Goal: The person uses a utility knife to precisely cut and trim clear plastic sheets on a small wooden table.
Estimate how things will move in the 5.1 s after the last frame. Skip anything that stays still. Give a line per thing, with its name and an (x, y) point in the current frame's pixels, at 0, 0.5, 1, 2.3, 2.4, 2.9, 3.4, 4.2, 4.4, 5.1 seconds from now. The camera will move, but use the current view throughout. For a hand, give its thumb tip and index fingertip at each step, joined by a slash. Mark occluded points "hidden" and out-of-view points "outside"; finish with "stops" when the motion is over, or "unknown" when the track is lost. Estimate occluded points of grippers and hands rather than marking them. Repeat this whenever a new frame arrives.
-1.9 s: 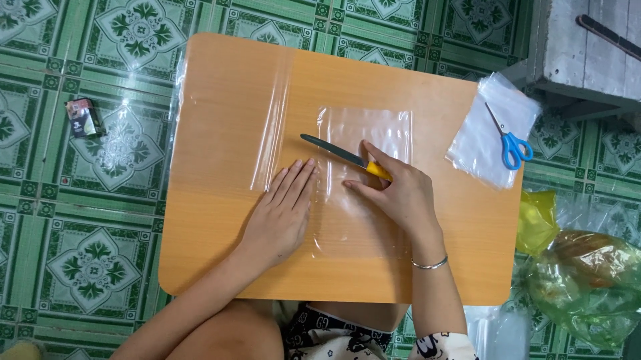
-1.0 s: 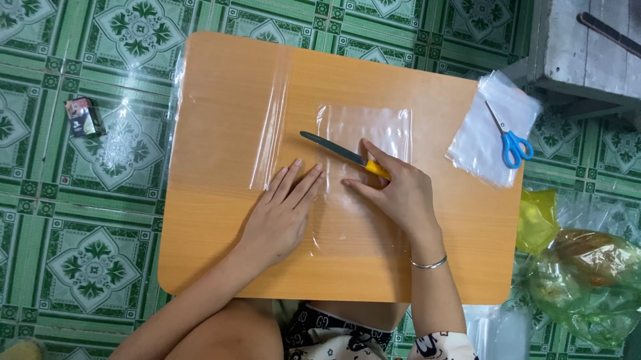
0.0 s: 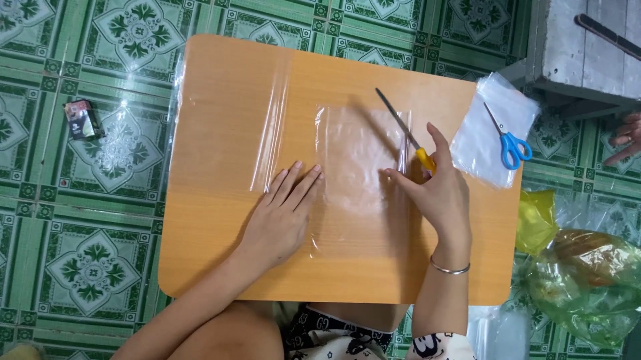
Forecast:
yellow-handled knife: (416, 146) (437, 148) stops
left hand: (301, 209)/(322, 175) (302, 208)/(322, 175) (302, 209)/(322, 177) (324, 222)/(347, 210) (360, 233)/(387, 217) (381, 195)/(424, 173) (385, 186)/(421, 163) (385, 127)/(408, 111) (382, 152)/(401, 127) (391, 144)/(418, 132)
right hand: (385, 170)/(429, 128) (404, 178)/(445, 137) (409, 178)/(450, 135) (409, 179)/(451, 139) (409, 179)/(451, 137) (422, 181)/(464, 135) (417, 177)/(463, 133) (411, 177)/(465, 134) stops

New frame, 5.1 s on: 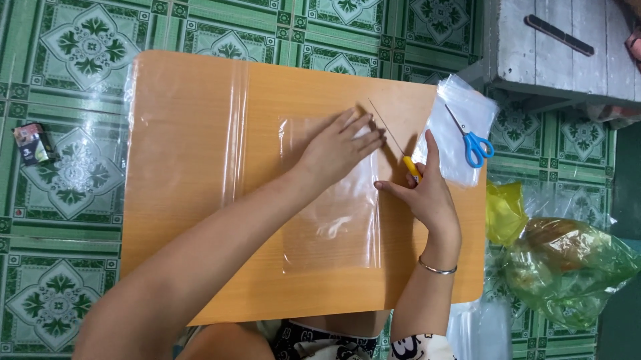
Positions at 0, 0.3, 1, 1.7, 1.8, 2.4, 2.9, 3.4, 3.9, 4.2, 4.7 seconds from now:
yellow-handled knife: (404, 154) (403, 154) (402, 173) (435, 242) (460, 241) (434, 182) (438, 217) (442, 264) (464, 182) (444, 163) (448, 141)
left hand: (358, 151)/(382, 138) (364, 173)/(384, 161) (359, 176)/(382, 172) (359, 180)/(381, 174) (359, 180)/(380, 175) (356, 178)/(382, 172) (358, 180)/(384, 173) (362, 184)/(386, 172) (364, 182)/(387, 166) stops
right hand: (376, 182)/(426, 137) (377, 181)/(425, 136) (381, 208)/(425, 156) (417, 258)/(445, 235) (453, 254)/(462, 244) (448, 189)/(437, 176) (454, 223)/(442, 209) (460, 276)/(446, 253) (475, 195)/(469, 179) (456, 169)/(450, 159) (459, 147)/(454, 139)

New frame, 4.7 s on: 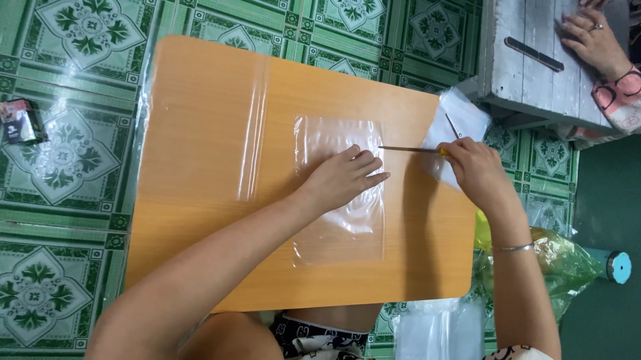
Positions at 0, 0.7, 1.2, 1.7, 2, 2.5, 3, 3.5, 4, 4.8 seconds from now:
yellow-handled knife: (436, 151) (457, 156) (369, 314) (375, 314) (371, 294) (381, 277) (386, 274) (392, 271) (394, 276) (392, 261)
left hand: (361, 180)/(381, 174) (368, 178)/(384, 167) (316, 264)/(320, 241) (321, 248)/(313, 249) (322, 248)/(314, 247) (373, 229)/(383, 188) (371, 233)/(384, 188) (371, 232)/(385, 187) (372, 235)/(384, 186) (368, 237)/(383, 183)
right hand: (446, 157)/(440, 150) (456, 179)/(456, 163) (374, 338)/(377, 315) (383, 341)/(386, 320) (378, 326)/(381, 301) (379, 312)/(389, 290) (386, 309)/(397, 293) (391, 304)/(401, 290) (394, 310)/(404, 296) (395, 291)/(406, 280)

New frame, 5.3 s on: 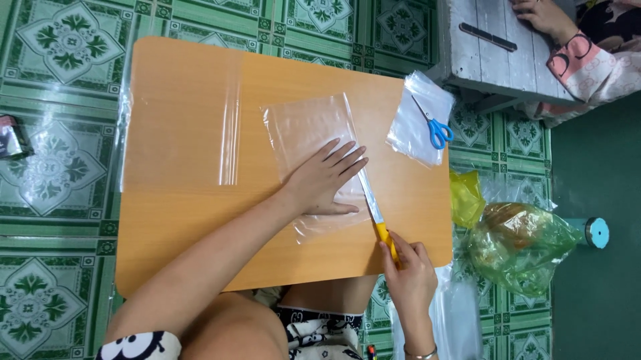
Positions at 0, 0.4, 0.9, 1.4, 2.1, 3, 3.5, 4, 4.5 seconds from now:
yellow-handled knife: (379, 221) (377, 219) (377, 214) (377, 208) (374, 194) (374, 187) (374, 185) (376, 187) (376, 178)
left hand: (357, 209)/(363, 157) (357, 210)/(364, 159) (358, 210)/(364, 158) (357, 208)/(364, 159) (356, 213)/(365, 161) (362, 213)/(369, 159) (359, 169)/(353, 116) (355, 171)/(352, 118) (355, 174)/(353, 121)
right hand: (384, 246)/(394, 235) (383, 245)/(393, 234) (381, 238)/(392, 228) (382, 232)/(391, 221) (381, 218)/(389, 206) (378, 211)/(386, 199) (378, 211)/(385, 199) (379, 212)/(387, 201) (380, 202)/(389, 191)

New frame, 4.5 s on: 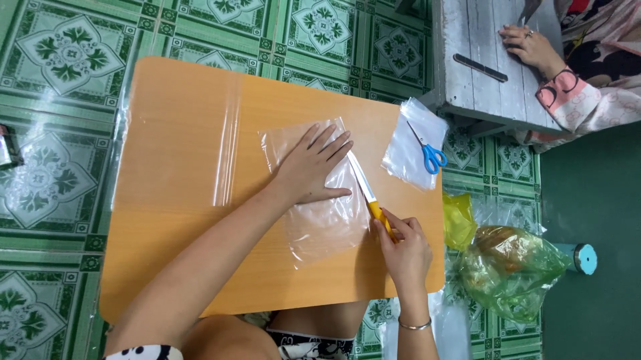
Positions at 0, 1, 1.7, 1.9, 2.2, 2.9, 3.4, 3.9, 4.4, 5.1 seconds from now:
yellow-handled knife: (372, 200) (363, 176) (357, 139) (361, 127) stops
clear plastic sheet: (317, 191) (315, 191) (314, 191) (312, 190) (309, 193) (307, 219) (261, 233) (172, 173) (156, 135) (247, 176)
left hand: (351, 195)/(350, 143) (352, 194)/(351, 143) (348, 193)/(350, 141) (351, 192)/(352, 138) (325, 159)/(321, 140) (293, 148)/(294, 151) (195, 202)/(199, 196) (153, 95)/(169, 90) (170, 48)/(172, 50) (293, 85)/(284, 80)
right hand: (376, 223)/(384, 213) (368, 198)/(377, 188) (361, 160)/(369, 152) (362, 145)/(371, 138) (372, 146)/(374, 137) (383, 145)/(379, 136) (377, 142)/(373, 137) (372, 143)/(369, 137) (371, 141)/(366, 135) (334, 150)/(342, 131)

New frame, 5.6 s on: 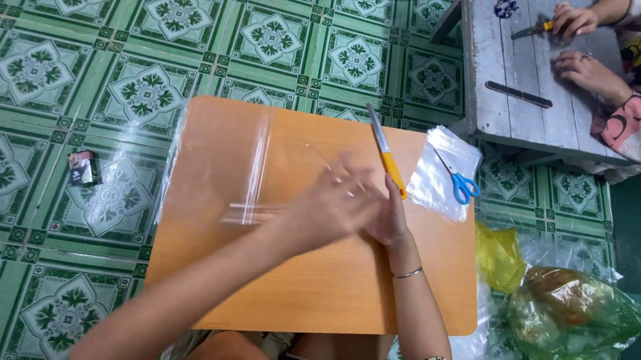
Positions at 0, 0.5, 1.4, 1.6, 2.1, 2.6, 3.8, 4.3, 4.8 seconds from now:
clear plastic sheet: (290, 190) (332, 207) (335, 198) (337, 198) (342, 201) (341, 202) (330, 203) stops
left hand: (367, 195)/(376, 197) (368, 196)/(378, 182) (340, 285)/(348, 231) (339, 285)/(345, 227) (339, 286)/(347, 237) (316, 258)/(312, 222) (318, 254)/(306, 206) (320, 254)/(306, 208) (315, 250)/(296, 207)
right hand: (391, 172)/(351, 169) (362, 218)/(358, 191) (382, 219)/(374, 196) (379, 199)/(375, 190) (383, 192)/(369, 179) (361, 200)/(349, 191) (320, 228)/(318, 201) stops

